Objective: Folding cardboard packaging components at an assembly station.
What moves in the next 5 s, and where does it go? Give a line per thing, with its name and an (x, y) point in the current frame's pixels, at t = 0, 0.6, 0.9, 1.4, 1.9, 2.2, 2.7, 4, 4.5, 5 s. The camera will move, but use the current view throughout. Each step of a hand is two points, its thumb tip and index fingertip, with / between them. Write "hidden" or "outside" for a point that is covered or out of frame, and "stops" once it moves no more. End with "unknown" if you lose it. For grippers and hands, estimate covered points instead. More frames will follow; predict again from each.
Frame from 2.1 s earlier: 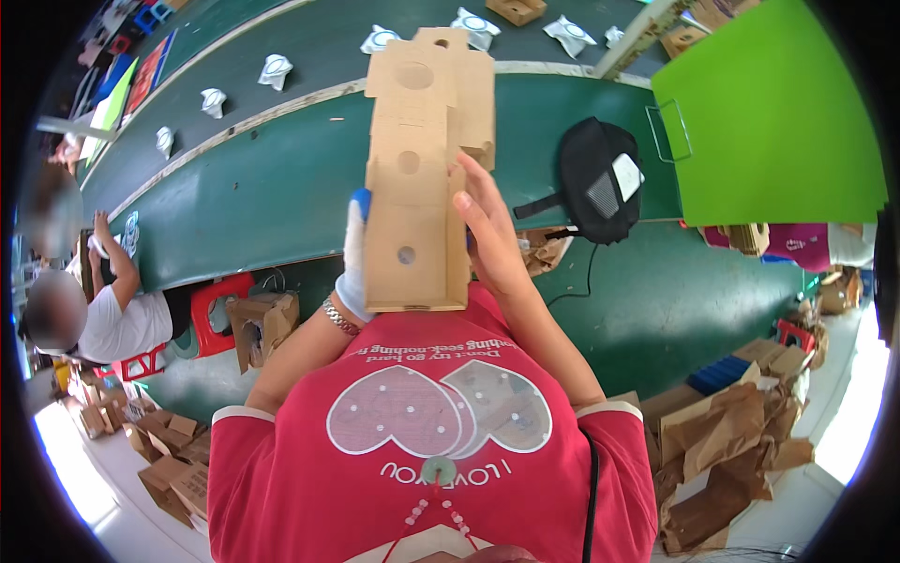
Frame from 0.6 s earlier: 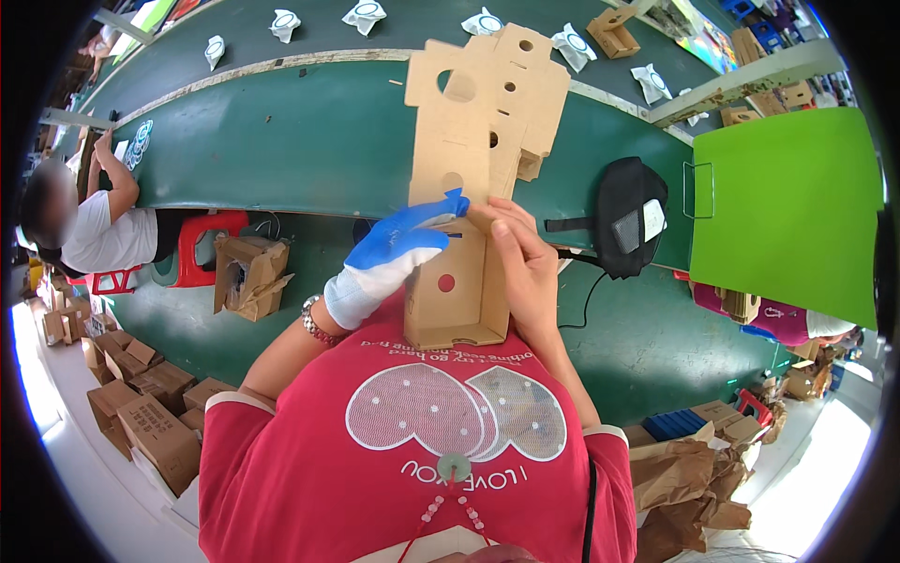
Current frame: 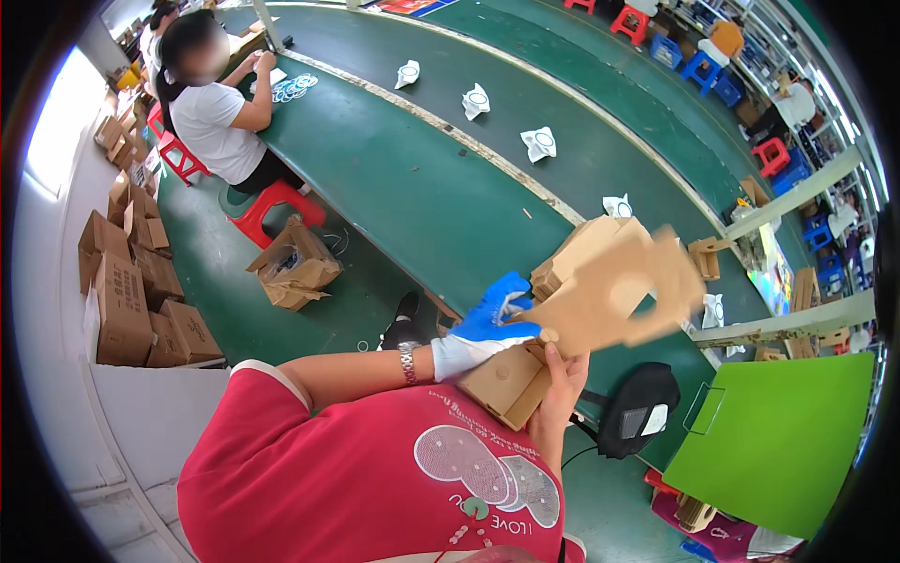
brown die-cut cardboard insert: (562, 324) (517, 380) (497, 398) (543, 315) (589, 323) (551, 314) (559, 318) (549, 332) (562, 264) (646, 177)
left hand: (529, 329)/(524, 282) (521, 302)/(513, 324) (541, 349)/(526, 347) (499, 270)/(506, 249) (572, 358)/(596, 283) (545, 352)/(553, 288) (548, 356)/(562, 291) (529, 333)/(535, 316) (553, 275)/(559, 257) (497, 227)/(503, 227)
right hand: (553, 346)/(570, 326) (553, 380)/(533, 356) (533, 355)/(533, 343) (555, 318)/(562, 315) (563, 317)/(575, 313) (559, 317)/(575, 318) (563, 318)/(574, 315) (543, 343)/(557, 328) (570, 302)/(591, 285) (670, 204)/(669, 213)

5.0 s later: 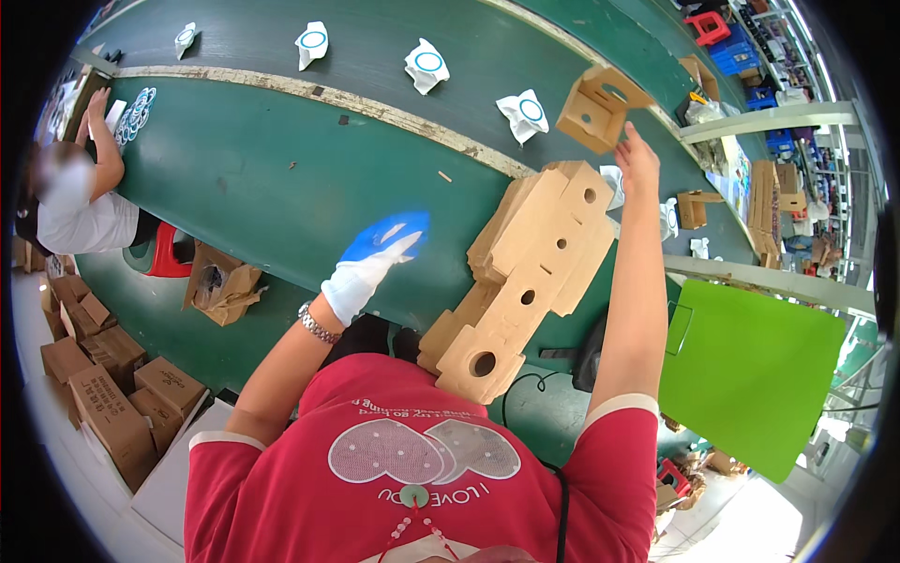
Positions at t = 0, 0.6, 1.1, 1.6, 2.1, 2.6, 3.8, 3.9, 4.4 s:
brown die-cut cardboard insert: (600, 110) (667, 188) stops
brown die-cut cardboard insert: (532, 281) (532, 281) (532, 281) (532, 281) (532, 281) (530, 288) (473, 286) (473, 280) (475, 305)
small black camera with cable: hidden hidden hidden (687, 345) (632, 289) (636, 314) stops
left hand: (412, 231)/(419, 217) (538, 329)/(546, 324) (552, 355)/(557, 349) (520, 339)/(529, 335) (477, 328)/(490, 322) (473, 360)/(477, 335) (408, 202)/(457, 181) (412, 208)/(451, 184) (476, 308)/(474, 262)
right hand: (626, 125)/(623, 130) (623, 420)/(604, 415) (591, 405)/(586, 401) (725, 379)/(712, 377) (636, 371)/(626, 369) (487, 366)/(518, 346) (521, 359)/(497, 370) (515, 369)/(480, 372) (530, 276)/(549, 230)

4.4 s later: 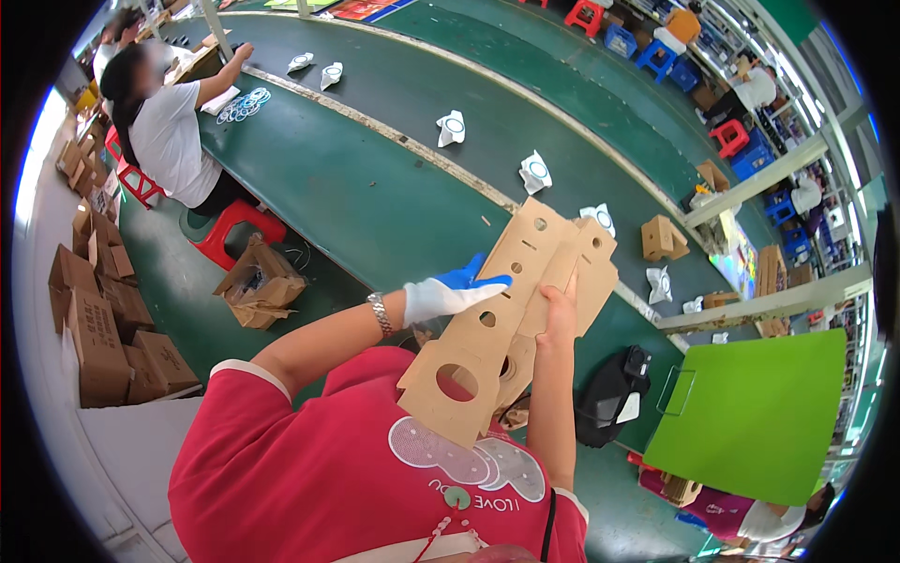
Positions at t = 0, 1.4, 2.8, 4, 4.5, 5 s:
brown die-cut cardboard insert: (495, 312) (491, 353) (485, 374) (479, 378) (499, 242) (513, 279)
left hand: (498, 285)/(501, 262) (512, 293)/(507, 260) (511, 341)/(526, 309) (510, 340)/(504, 327) (510, 346)/(538, 288) (502, 303)/(519, 305)
right hand: (543, 285)/(561, 262) (546, 332)/(553, 316) (514, 355)/(522, 336) (516, 343)/(529, 339) (533, 313)/(528, 318) (486, 346)/(549, 335)

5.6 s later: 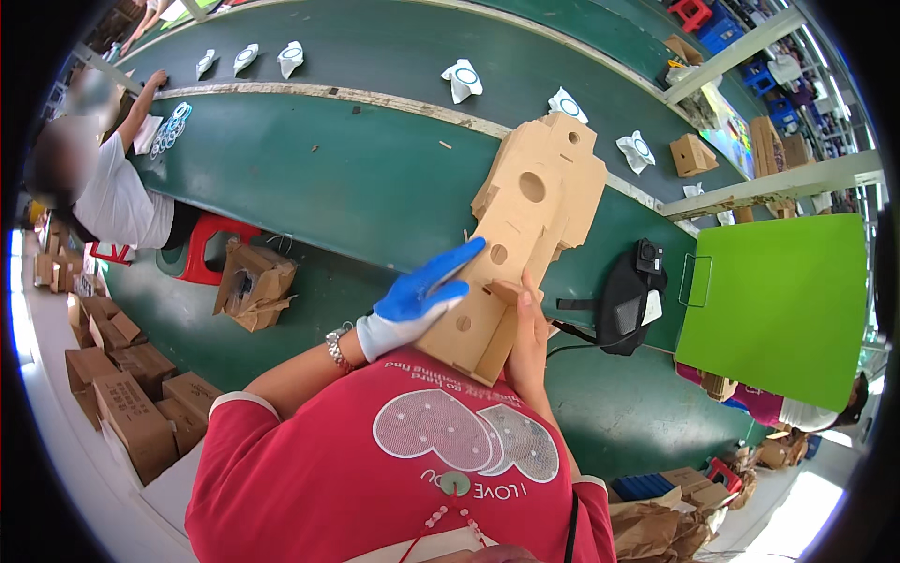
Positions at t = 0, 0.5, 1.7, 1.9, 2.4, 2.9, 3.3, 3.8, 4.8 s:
brown die-cut cardboard insert: (492, 281) (519, 280) (523, 243) (549, 243) (529, 245) (527, 284) (529, 263) (534, 258) hidden
brown die-cut cardboard insert: (565, 197) (565, 197) (565, 197) (565, 197) (565, 197) (565, 197) (565, 197) (565, 197) (533, 234)
left hand: (461, 281)/(472, 239) (483, 266)/(460, 219) (494, 300)/(481, 219) (558, 279)/(545, 194) (538, 276)/(513, 208) (506, 285)/(510, 223) (512, 253)/(511, 224) (514, 246)/(517, 215) (495, 308)/(461, 269)
right hand: (532, 292)/(513, 277) (538, 263)/(540, 268) (541, 236)/(557, 234) (540, 238)/(553, 233) (543, 238)/(556, 230) (529, 250)/(540, 238) (555, 263)/(545, 245) (529, 256)/(544, 235) (502, 315)/(531, 297)

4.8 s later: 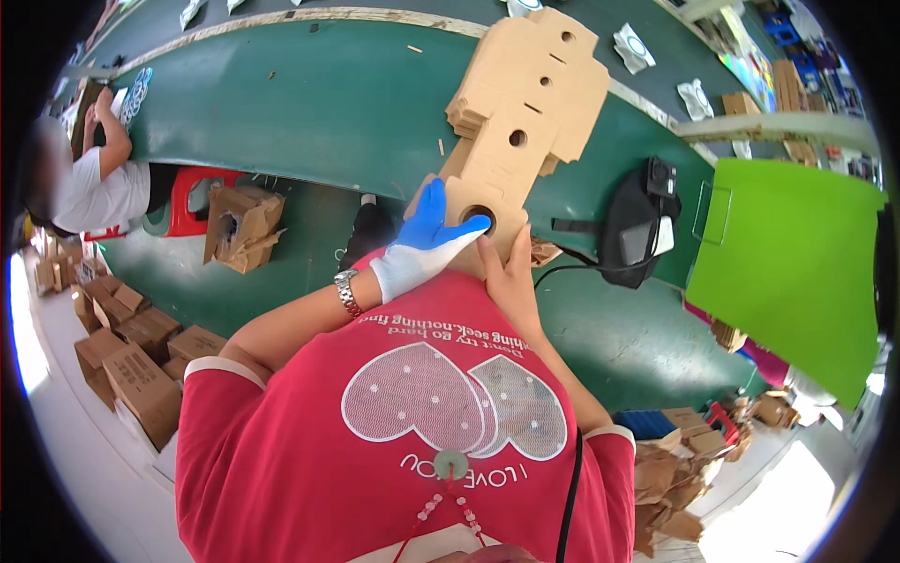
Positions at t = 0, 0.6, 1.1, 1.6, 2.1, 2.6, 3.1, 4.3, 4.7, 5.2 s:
brown die-cut cardboard insert: (515, 141) (524, 182) (442, 200) (465, 199) (464, 229) (470, 260) (468, 268) (480, 126) (491, 181) (495, 193)
left hand: (475, 231)/(437, 186) (495, 194)/(514, 194) (408, 126)/(434, 111) (446, 84)/(464, 72) (444, 123)/(465, 142) (469, 171)/(464, 132) (467, 194)/(466, 167) (499, 190)/(509, 151) (456, 199)/(492, 192) (446, 207)/(454, 163)
right hand: (482, 238)/(520, 217) (556, 203)/(539, 248) (617, 144)/(530, 121) (515, 169)/(536, 100) (504, 170)/(493, 153) (516, 177)/(501, 170) (479, 198)/(488, 170) (510, 221)/(552, 165) (557, 216)/(550, 172) (506, 230)/(511, 200)

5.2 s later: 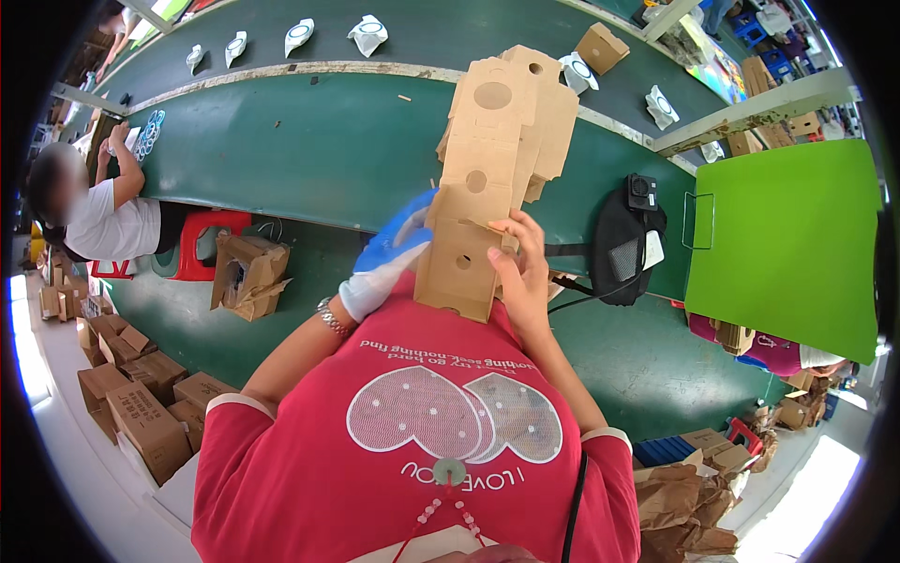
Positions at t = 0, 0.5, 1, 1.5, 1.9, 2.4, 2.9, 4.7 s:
brown die-cut cardboard insert: (472, 211) (480, 216) (472, 271) (461, 254) (483, 183) (481, 181) (470, 231) hidden
left hand: (434, 234)/(440, 196) (444, 227)/(430, 186) (458, 240)/(473, 229) (471, 217)/(476, 204) (487, 239)/(462, 137) (504, 223)/(483, 151) (454, 217)/(469, 170) (467, 259)/(434, 223)
right hand: (491, 252)/(493, 224) (492, 232)/(504, 226) (480, 234)/(473, 229) (479, 234)/(488, 220) (507, 196)/(526, 190) (511, 190)/(526, 193) (484, 211)/(493, 203) (485, 265)/(520, 248)

